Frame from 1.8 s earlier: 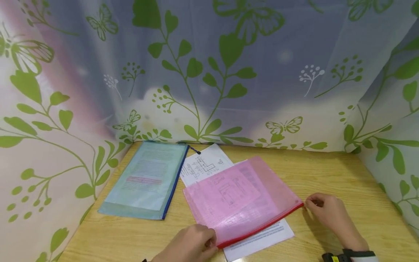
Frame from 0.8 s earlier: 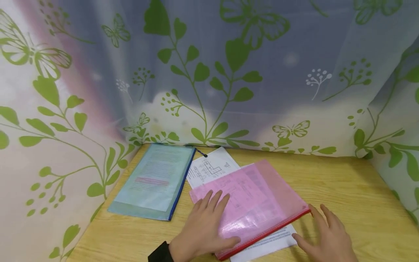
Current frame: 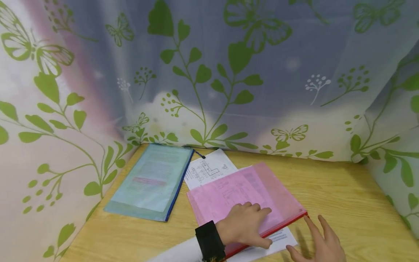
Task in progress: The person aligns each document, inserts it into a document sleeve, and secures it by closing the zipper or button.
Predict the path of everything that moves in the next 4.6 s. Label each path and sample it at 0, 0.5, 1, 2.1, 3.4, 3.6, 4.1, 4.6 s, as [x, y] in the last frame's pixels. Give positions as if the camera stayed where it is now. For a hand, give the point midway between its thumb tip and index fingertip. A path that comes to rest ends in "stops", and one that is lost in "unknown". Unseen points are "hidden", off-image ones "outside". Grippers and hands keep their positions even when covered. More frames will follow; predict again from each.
pink document sleeve with red zipper: [245, 206] [245, 206] [244, 206] [233, 198] [224, 195] [226, 195] [227, 198] [228, 199]
left hand: [268, 221] [257, 232] [255, 230] [245, 215] [227, 191] [228, 191] [232, 194] [233, 195]
right hand: [292, 227] [292, 228] [293, 230] [290, 226] [289, 217] [280, 210] [253, 205] [249, 201]

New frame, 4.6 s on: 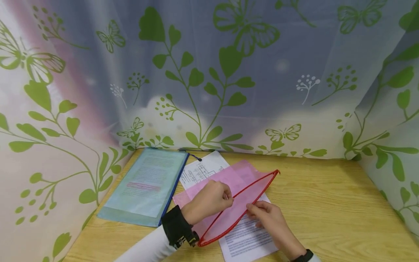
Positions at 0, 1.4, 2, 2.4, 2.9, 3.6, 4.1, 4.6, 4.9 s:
pink document sleeve with red zipper: [225, 200] [216, 208] [208, 206] [206, 207] [204, 207] [202, 206] [201, 207] [201, 205] [199, 202]
left hand: [230, 196] [209, 185] [207, 189] [206, 188] [206, 187] [204, 185] [204, 185] [204, 183] [197, 180]
right hand: [246, 202] [250, 201] [237, 196] [238, 197] [256, 203] [269, 211] [266, 201] [258, 170] [249, 168]

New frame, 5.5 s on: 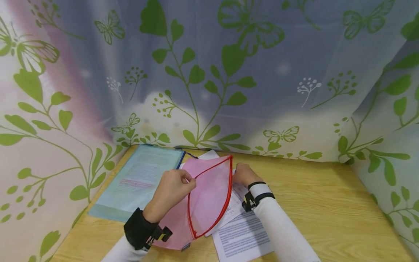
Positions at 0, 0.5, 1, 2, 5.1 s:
technical drawing document: [216, 190] [218, 190] [219, 192] [229, 199] hidden
left hand: [193, 180] [194, 181] [194, 181] [193, 181] [203, 185]
right hand: [232, 176] [233, 175] [233, 176] [243, 186] unknown

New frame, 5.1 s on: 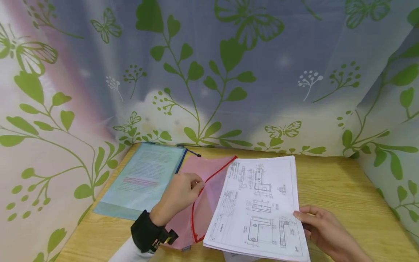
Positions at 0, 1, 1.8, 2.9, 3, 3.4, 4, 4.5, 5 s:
pink document sleeve with red zipper: [195, 199] [194, 201] [196, 202] [199, 205] [199, 205] [201, 206] [202, 206] stops
technical drawing document: hidden [246, 205] [239, 203] [231, 205] [231, 205] [229, 205] stops
left hand: [204, 182] [210, 188] [214, 190] [220, 195] [221, 195] [223, 196] [224, 196] stops

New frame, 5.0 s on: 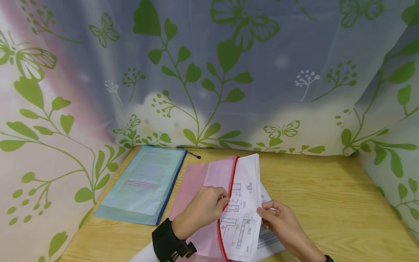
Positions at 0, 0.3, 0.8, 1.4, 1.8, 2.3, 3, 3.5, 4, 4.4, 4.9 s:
pink document sleeve with red zipper: [204, 208] [204, 209] [204, 210] [203, 210] [203, 209] [204, 210] [205, 211] [212, 213] stops
technical drawing document: [227, 206] [227, 207] [223, 208] [221, 208] [220, 209] [220, 209] [217, 210] [216, 212] [217, 212] [214, 212] [212, 213]
left hand: [227, 197] [228, 197] [229, 199] [228, 200] [229, 200] [231, 201] [234, 203] [237, 203] [236, 202] [236, 204] [238, 207]
right hand: [256, 205] [255, 205] [251, 206] [249, 206] [249, 206] [248, 207] [245, 206] [242, 207] [243, 207] [240, 209] [237, 209]

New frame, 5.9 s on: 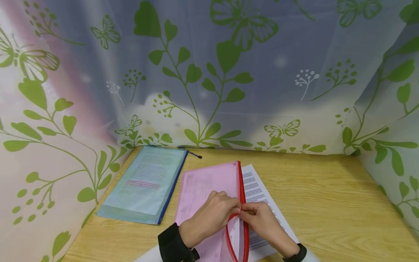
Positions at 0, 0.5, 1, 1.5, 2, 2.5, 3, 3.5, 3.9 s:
left hand: [239, 207] [229, 197] stops
right hand: [234, 208] [241, 205] [259, 200] [262, 195] [260, 197] [263, 193] stops

